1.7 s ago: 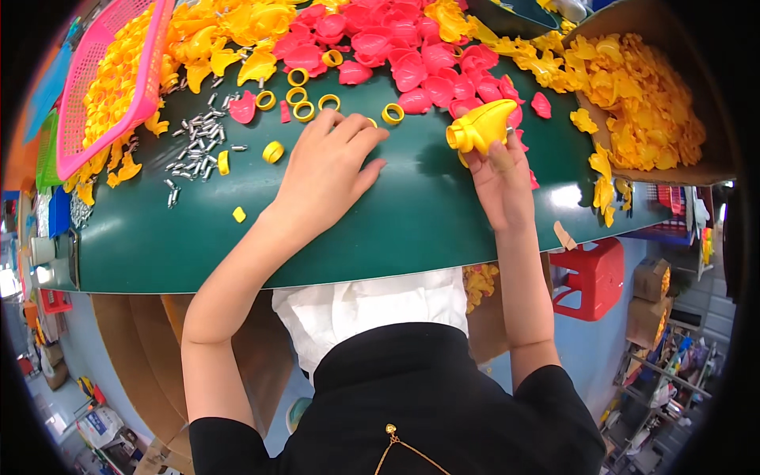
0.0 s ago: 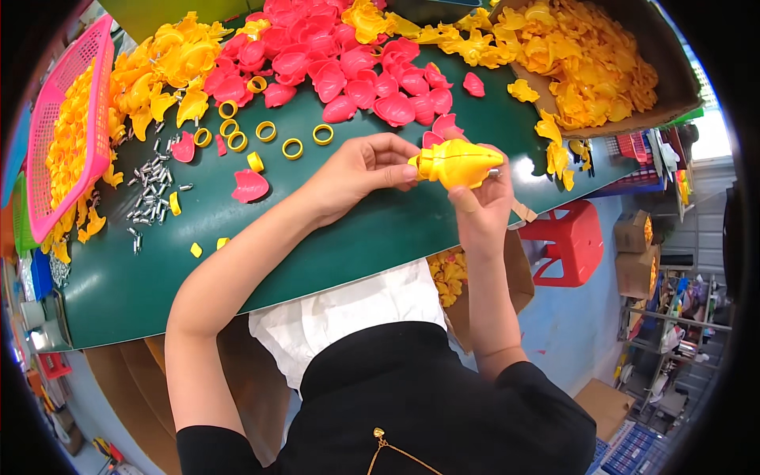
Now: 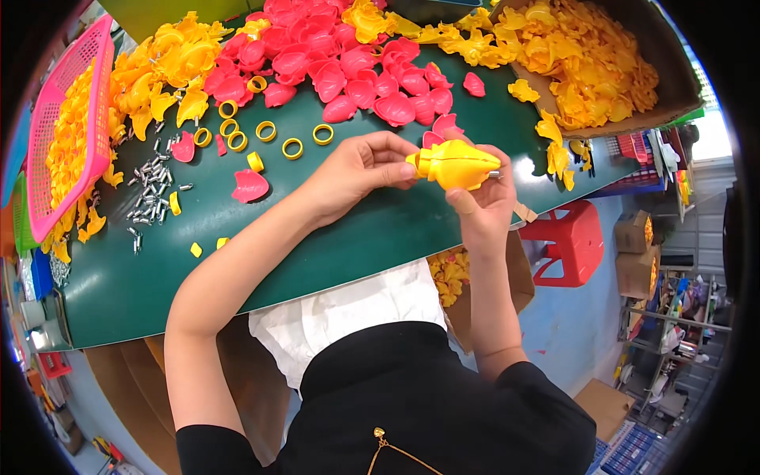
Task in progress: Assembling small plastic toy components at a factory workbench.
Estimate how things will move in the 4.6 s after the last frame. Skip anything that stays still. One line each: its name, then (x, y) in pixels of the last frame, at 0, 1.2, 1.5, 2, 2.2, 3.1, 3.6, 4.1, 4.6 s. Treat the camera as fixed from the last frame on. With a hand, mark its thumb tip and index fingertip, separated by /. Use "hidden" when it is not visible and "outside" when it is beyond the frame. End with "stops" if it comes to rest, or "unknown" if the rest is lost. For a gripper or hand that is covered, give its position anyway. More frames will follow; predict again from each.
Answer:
yellow toy dinosaur head: (456, 165) (403, 187) (488, 271) hidden hidden hidden hidden hidden hidden
yellow half shell with metal pin: (192, 104) (192, 104) (192, 104) (192, 104) (195, 105) (293, 249) (283, 245) (272, 247) (273, 244)
pink plastic shell: (249, 186) (249, 186) (249, 186) (250, 177) (254, 179) (345, 200) (325, 177) (268, 235) (268, 233)
yellow plastic ring: (255, 162) (255, 162) (255, 162) (261, 155) (279, 153) (345, 127) stops
left hand: (412, 168)/(419, 157) (379, 200)/(383, 178) (274, 268)/(264, 247) (179, 179)/(178, 166) (186, 116)/(193, 100) (294, 273)/(288, 253) stops
right hand: (448, 191)/(474, 137) (396, 210)/(408, 170) (497, 272)/(499, 231) (255, 165)/(251, 146) (265, 160)/(266, 143) (346, 199)/(343, 190) (327, 176)/(326, 166) (276, 228)/(274, 222) (287, 231)/(280, 225)

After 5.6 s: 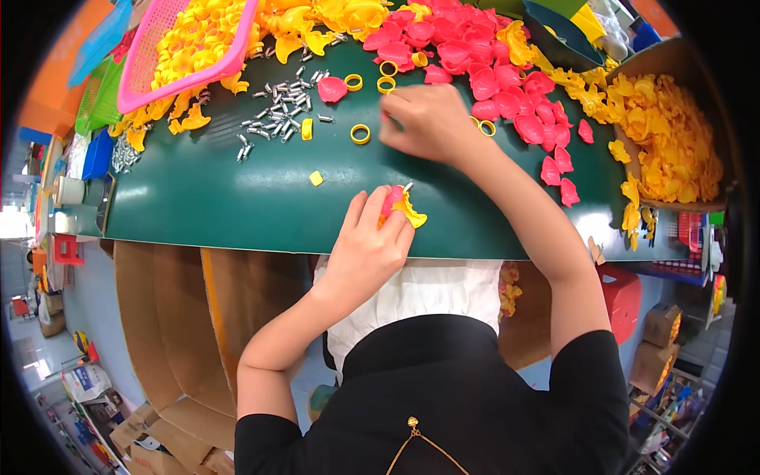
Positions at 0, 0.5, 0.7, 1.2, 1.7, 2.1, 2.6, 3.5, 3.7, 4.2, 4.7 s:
yellow half shell with metal pin: (405, 210) (412, 210) (405, 207) (407, 210) (453, 221) (441, 206) (447, 205) (455, 210) (454, 213) (450, 205) (447, 206)
pink plastic shell: (391, 201) (392, 203) (391, 203) (387, 201) (422, 233) (407, 221) (426, 229) (457, 238) (452, 245) (453, 218) (458, 220)
small pink insert: (417, 147) (438, 176) (414, 193) (417, 194) (424, 192) (429, 191) (437, 188) (453, 201) (459, 207) (442, 209) (423, 211)
yellow half shell: hidden hidden hidden hidden hidden (582, 101) (492, 190) (490, 212) (471, 218) (448, 226) (437, 231)
left hand: (391, 234)/(397, 222) (401, 230)/(403, 220) (398, 228)/(402, 219) (407, 232)/(381, 179) (413, 213)/(442, 195) (390, 194)/(427, 179) (411, 215)/(429, 176) (452, 247)/(439, 175) (455, 257)/(445, 177) (443, 222)/(433, 175) (418, 235)/(416, 198)
right hand: (395, 122)/(401, 119) (444, 186)/(440, 174) (422, 204)/(420, 192) (428, 208)/(419, 192) (463, 196)/(450, 181) (582, 110)/(588, 93) (506, 222)/(485, 203) (478, 242)/(488, 183) (454, 252)/(466, 190) (441, 251)/(452, 187) (452, 248)/(454, 193)

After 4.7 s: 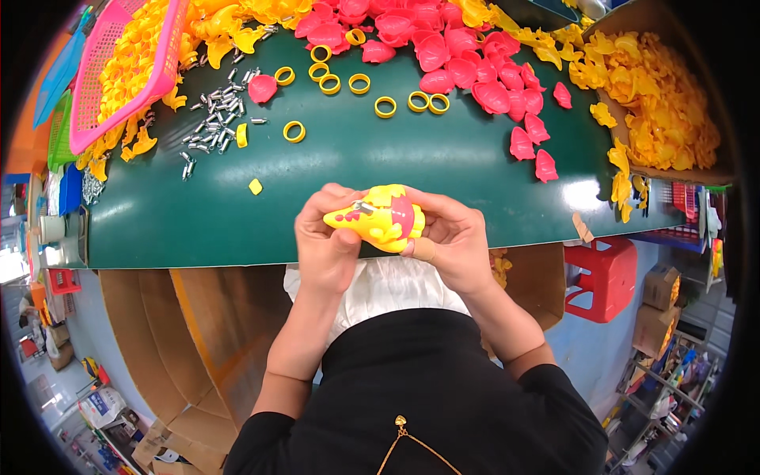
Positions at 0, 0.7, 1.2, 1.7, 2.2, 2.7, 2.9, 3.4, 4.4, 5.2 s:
yellow half shell with metal pin: (378, 207) (392, 121) (373, 158) (388, 180) (369, 178) (520, 211) (523, 198) hidden hidden hidden
pink plastic shell: (403, 216) hidden hidden hidden hidden (534, 218) (537, 201) hidden hidden hidden
small pink insert: (349, 216) (378, 185) (403, 159) (388, 180) (365, 178) hidden hidden hidden hidden hidden
yellow half shell: (379, 232) (390, 135) (376, 180) (387, 194) (369, 191) (510, 221) (511, 210) hidden hidden hidden
yellow plastic ring: (293, 132) (294, 126) (337, 178) hidden hidden hidden hidden hidden hidden hidden
yellow half shell with metal pin: hidden hidden hidden hidden hidden hidden hidden (226, 53) (370, 211) (367, 204)
pink plastic shell: (262, 88) (262, 88) (262, 88) (262, 88) (262, 88) (262, 88) (262, 88) (262, 88) (407, 169) (373, 188)
left hand: (352, 241)/(350, 197) (303, 140)/(290, 112) (348, 194)/(344, 166) (369, 211)/(366, 174) (343, 198)/(339, 176) (215, 75)/(217, 61) (208, 69)/(217, 50) (230, 64)/(217, 65) (359, 242)/(368, 215) (350, 231)/(365, 215)
right hand: (399, 248)/(399, 183) (391, 152)/(383, 102) (379, 208)/(371, 137) (388, 215)/(372, 170) (371, 210)/(369, 172) (506, 243)/(530, 170) (499, 231)/(525, 157) (461, 216)/(466, 201) (408, 171)/(409, 162) (377, 187)/(388, 185)

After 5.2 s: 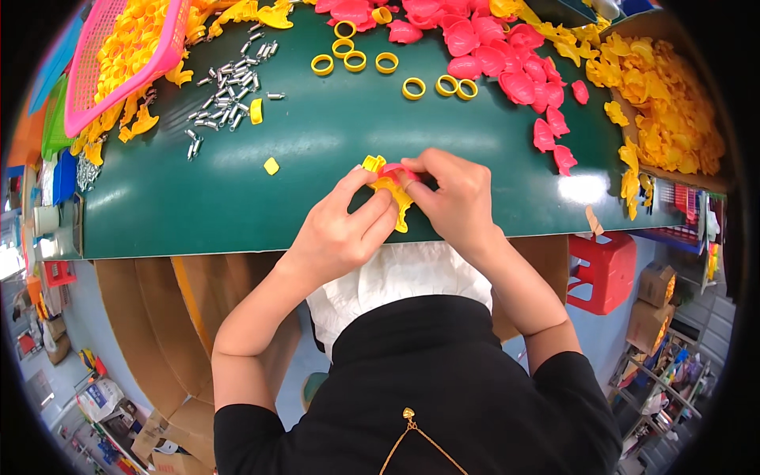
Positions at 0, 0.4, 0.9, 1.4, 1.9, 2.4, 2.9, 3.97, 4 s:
yellow half shell with metal pin: (389, 190) (394, 200) (394, 199) (406, 187) (414, 186) (413, 180) (401, 178) (434, 212) (432, 211)
pink plastic shell: (398, 173) (396, 180) (395, 179) (391, 174) (394, 171) (395, 168) (393, 169) (416, 225) (414, 223)
small pink insert: hidden hidden hidden hidden (429, 93) (425, 171) (421, 175) hidden hidden
yellow plastic ring: (381, 15) (381, 15) (381, 15) (381, 15) (416, 75) stops
left hand: (370, 217)/(388, 201) (377, 216)/(383, 206) (373, 216)/(390, 204) (382, 210)/(403, 191) (389, 206)/(409, 186) (392, 208)/(406, 187) (389, 207)/(407, 187) (387, 183)/(444, 173) (384, 184)/(441, 172)
right hand: (401, 172)/(413, 171) (414, 187)/(408, 166) (404, 50)/(398, 41) (415, 42)/(399, 34) (447, 103)/(438, 86) (439, 183)/(438, 170) (427, 197)/(424, 177) (569, 60)/(565, 46) (572, 62)/(567, 47)

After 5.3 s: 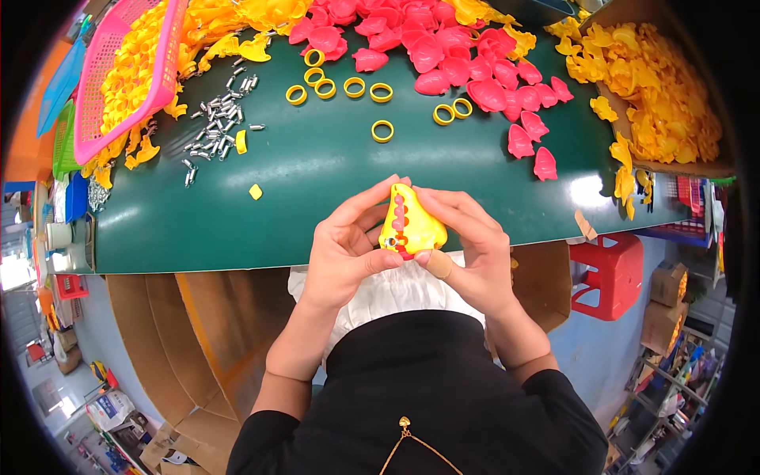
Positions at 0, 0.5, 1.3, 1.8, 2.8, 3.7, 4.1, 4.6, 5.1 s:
yellow half shell with metal pin: (393, 222) (393, 223) (373, 198) (469, 141) (397, 197) (503, 277) hidden hidden hidden
pink plastic shell: (404, 253) (409, 257) (405, 199) hidden hidden hidden hidden hidden hidden
small pink insert: (399, 214) (395, 213) (348, 202) (363, 201) (390, 198) (500, 280) hidden hidden hidden
yellow half shell: (422, 223) (416, 228) (376, 217) (471, 157) (398, 210) (507, 285) hidden hidden hidden
yellow half shell with metal pin: (254, 49) (254, 49) (254, 49) (254, 49) (254, 49) (245, 51) (258, 72) (328, 193) (342, 208)
pink plastic shell: hidden hidden hidden hidden hidden hidden hidden (343, 44) (369, 178)
left hand: (405, 264)/(389, 176) (394, 256)/(390, 175) (350, 230)/(349, 191) (383, 143)/(390, 109) (377, 216)/(374, 195) (253, 79)/(263, 63) (256, 88)/(254, 80) (340, 218)/(341, 207) (355, 234)/(353, 225)
right hand: (413, 256)/(417, 197) (412, 264)/(412, 197) (388, 250)/(393, 190) (460, 179)/(469, 126) (392, 228)/(386, 187) (501, 289)/(497, 269) (466, 189)/(466, 176) (350, 28)/(351, 17) (372, 175)/(368, 160)

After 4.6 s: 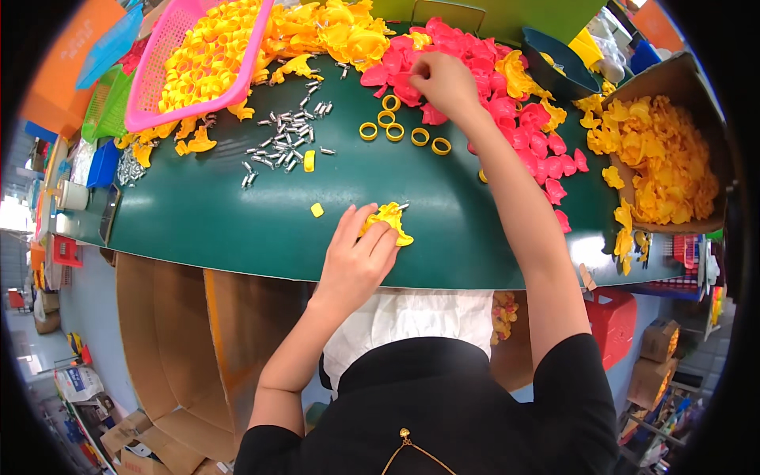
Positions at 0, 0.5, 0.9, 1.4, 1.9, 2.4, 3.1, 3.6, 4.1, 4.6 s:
yellow half shell with metal pin: (389, 222) (397, 237) (390, 238) (393, 237) (401, 244) (411, 238) (425, 232) (422, 226) (459, 257) (455, 251)
pink plastic shell: (407, 90) (422, 215) (396, 222) (395, 221) (402, 227) (404, 224) (409, 222) (406, 217) (418, 253) (423, 268)
small pink insert: hidden hidden hidden hidden hidden (393, 99) (435, 222) (428, 227) hidden hidden
left hand: (387, 246)/(393, 236) (398, 262)/(400, 254) (395, 263)/(395, 258) (395, 262)/(393, 258) (390, 265)/(396, 253) (400, 264)/(408, 244) (413, 252)/(418, 239) (413, 248)/(419, 236) (393, 219)/(437, 220) (403, 244)/(444, 223)
right hand: (417, 77)/(419, 67) (425, 214)/(424, 200) (402, 222)/(398, 214) (407, 224)/(410, 218) (402, 133)/(400, 126) (403, 108)/(401, 99) (446, 229)/(448, 223) (436, 242)/(434, 225) (473, 248)/(466, 242) (565, 127)/(563, 104)

